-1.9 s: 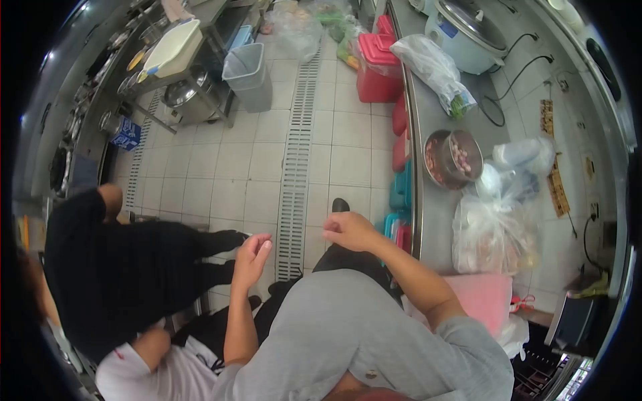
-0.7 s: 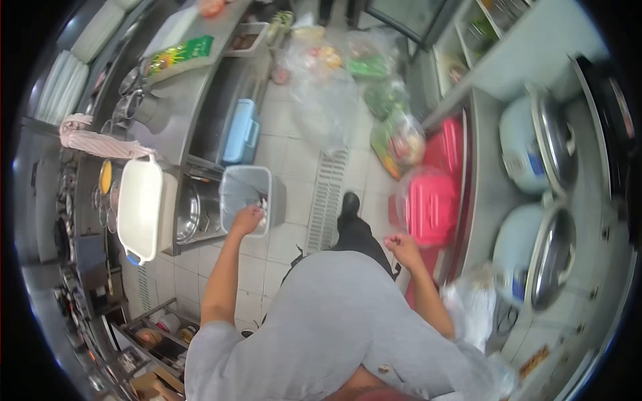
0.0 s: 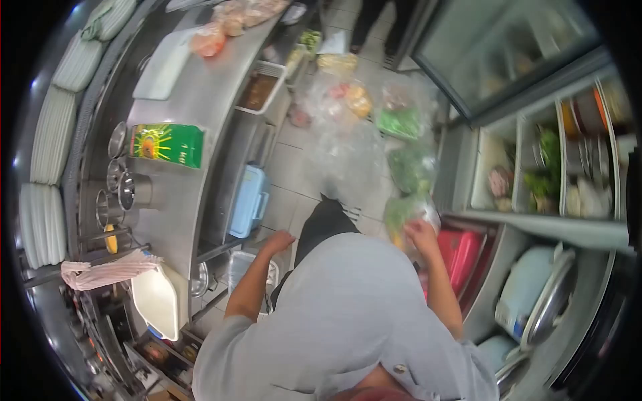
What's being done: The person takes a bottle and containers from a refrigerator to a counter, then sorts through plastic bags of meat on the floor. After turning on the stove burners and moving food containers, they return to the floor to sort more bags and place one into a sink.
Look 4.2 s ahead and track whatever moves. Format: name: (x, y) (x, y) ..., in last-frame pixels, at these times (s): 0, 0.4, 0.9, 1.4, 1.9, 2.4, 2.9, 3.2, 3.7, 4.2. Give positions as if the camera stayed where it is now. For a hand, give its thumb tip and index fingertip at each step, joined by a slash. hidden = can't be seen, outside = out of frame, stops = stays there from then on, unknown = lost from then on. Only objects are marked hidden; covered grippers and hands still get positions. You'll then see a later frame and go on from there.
left hand: (294, 243)/(290, 243) (287, 126)/(281, 125) (297, 88)/(287, 89) (263, 46)/(260, 49) (264, 31)/(263, 34) (300, 9)/(297, 11) (461, 30)/(460, 30) (542, 61)/(541, 64) (581, 93)/(583, 89) (586, 96)/(589, 95)
right hand: (405, 228)/(408, 223) (423, 169)/(422, 169) (426, 80)/(426, 80) (373, 68)/(376, 70) (379, 76)/(383, 80) (436, 104)/(439, 108) (534, 113)/(539, 121) (581, 108)/(588, 121) (583, 97)/(600, 129) (586, 95)/(603, 125)

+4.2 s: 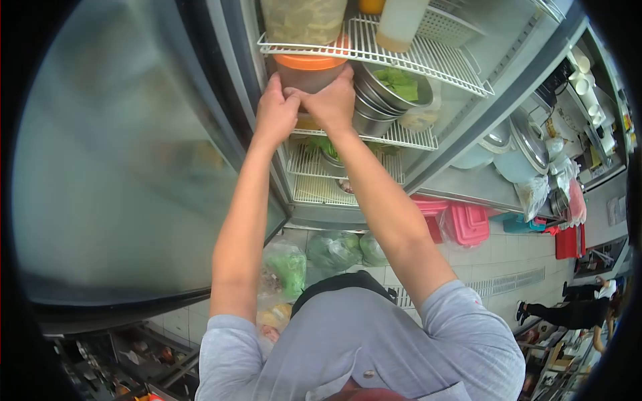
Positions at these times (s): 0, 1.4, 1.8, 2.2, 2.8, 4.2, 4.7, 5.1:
translucent squeeze bottle with white cap: (400, 22) (477, 49) (513, 172) (471, 170) (492, 176) stops
tall sauce container with orange lid: (311, 73) (309, 79) (309, 79) (309, 79) (309, 79) (419, 77) (396, 33) (401, 40)
round clear tub of yellow sauce: (306, 121) (306, 121) (306, 121) (306, 121) (306, 121) (306, 121) (306, 121) (315, 99)
left hand: (294, 92)/(280, 73) (296, 122)/(286, 108) (289, 159)/(280, 139) (303, 133)/(285, 116) (309, 98)/(281, 69) (407, 139)/(366, 59) (303, 119)/(300, 129) (302, 103)/(299, 111)
right hand: (292, 91)/(344, 62) (456, 23)/(470, 9) (497, 180)/(503, 169) (458, 172)/(473, 167) (365, 150)/(386, 108) (445, 112)/(499, 58) outside outside

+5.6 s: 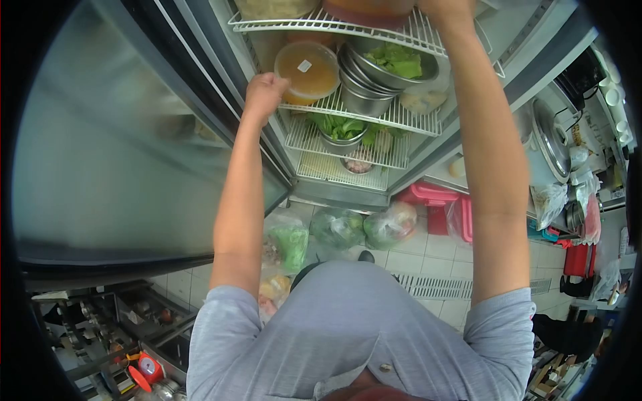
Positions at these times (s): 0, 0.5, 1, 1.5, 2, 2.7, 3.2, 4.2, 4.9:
translucent squeeze bottle with white cap: (458, 166) (458, 166) (458, 166) (474, 160) (484, 247) (502, 352) (527, 354) (561, 329) (584, 299)
tall sauce container with orange lid: (368, 9) (369, 4) (355, 20) hidden hidden hidden hidden hidden hidden
round clear tub of yellow sauce: (306, 72) (301, 81) (303, 156) (346, 221) (395, 244) (524, 309) (557, 308) (585, 277) (591, 267)
left hand: (288, 82)/(281, 90) (273, 89)/(275, 92) (265, 167)/(273, 159) (312, 236)/(315, 225) (363, 249)/(368, 235) (527, 302)/(526, 296) (562, 299)/(560, 298) (587, 271)/(587, 270) (593, 259)/(593, 260)
right hand: outside outside (531, 147)/(541, 142) (468, 157)/(482, 155) (478, 251)/(487, 247) (508, 353)/(512, 356) (534, 352)/(534, 357) (567, 324)/(567, 326) (588, 295)/(588, 298)

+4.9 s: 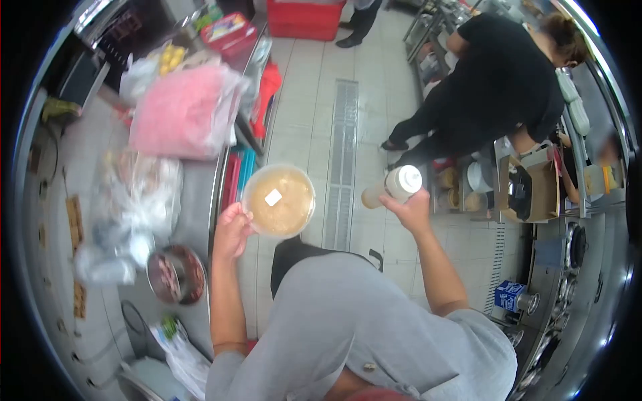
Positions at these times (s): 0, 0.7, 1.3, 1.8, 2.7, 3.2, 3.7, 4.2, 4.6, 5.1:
translucent squeeze bottle with white cap: (391, 187) (408, 43) (444, 7) (489, 33) (493, 46) (493, 46) hidden hidden hidden hidden
round clear tub of yellow sauce: (279, 200) (351, 14) outside (466, 18) (478, 39) (478, 39) hidden hidden hidden hidden
left hand: (247, 215)/(251, 206) (333, 7)/(335, 8) outside (462, 8)/(461, 8) (455, 33)/(455, 35) (389, 36)/(390, 45) (389, 116)/(390, 128) (374, 271)/(372, 283) (394, 338)/(395, 338) (394, 364)/(395, 359)
right hand: (384, 198)/(395, 183) (402, 35)/(413, 34) outside/(450, 1) (485, 23)/(493, 30) (463, 30)/(469, 39) (379, 41)/(372, 51) (367, 112)/(356, 135) (300, 257)/(281, 265) (320, 365)/(313, 372) (325, 387)/(322, 389)

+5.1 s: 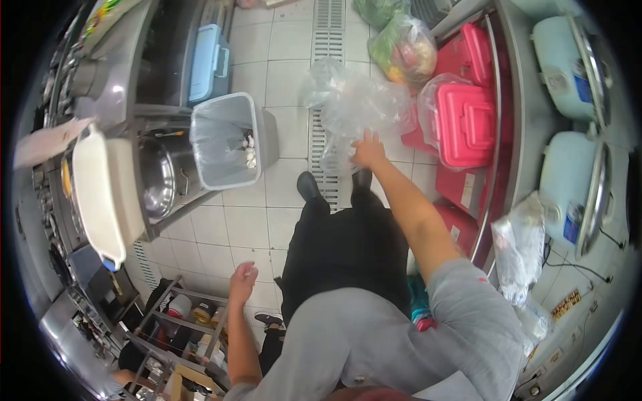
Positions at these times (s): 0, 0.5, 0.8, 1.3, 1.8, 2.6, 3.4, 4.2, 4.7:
large empty clear plastic bag: (356, 112) (350, 112) (374, 129) (427, 186) (463, 210) (476, 142) (442, 291) outside outside
left hand: (255, 270)/(252, 265) (286, 270)/(285, 270) (274, 246)/(273, 244) (242, 213)/(241, 209) (286, 178)/(284, 163) (492, 87)/(491, 90) (445, 350)/(452, 343) outside outside
right hand: (351, 161)/(355, 145) (336, 110)/(341, 111) (410, 162)/(415, 160) (480, 218)/(484, 222) (530, 211)/(538, 225) (544, 165)/(569, 155) (454, 368)/(472, 367) outside outside

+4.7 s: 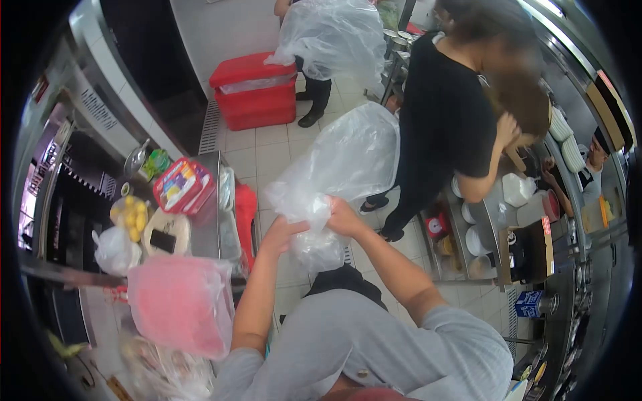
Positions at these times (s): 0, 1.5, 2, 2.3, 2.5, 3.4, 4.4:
large empty clear plastic bag: (329, 180) (395, 26) (372, 4) (368, 1) (369, 4) (396, 6) (423, 21)
left hand: (306, 224)/(305, 206) (370, 20)/(371, 17) (332, 49)/(332, 52) (322, 58)/(321, 61) (324, 45)/(323, 49) (317, 25)/(317, 26) (393, 20)/(391, 21)
right hand: (314, 220)/(308, 207) (401, 33)/(404, 34) (377, 4)/(378, 4) (371, 0)/(372, 0) (372, 6)/(373, 6) (398, 12)/(401, 14) (411, 30)/(412, 30)

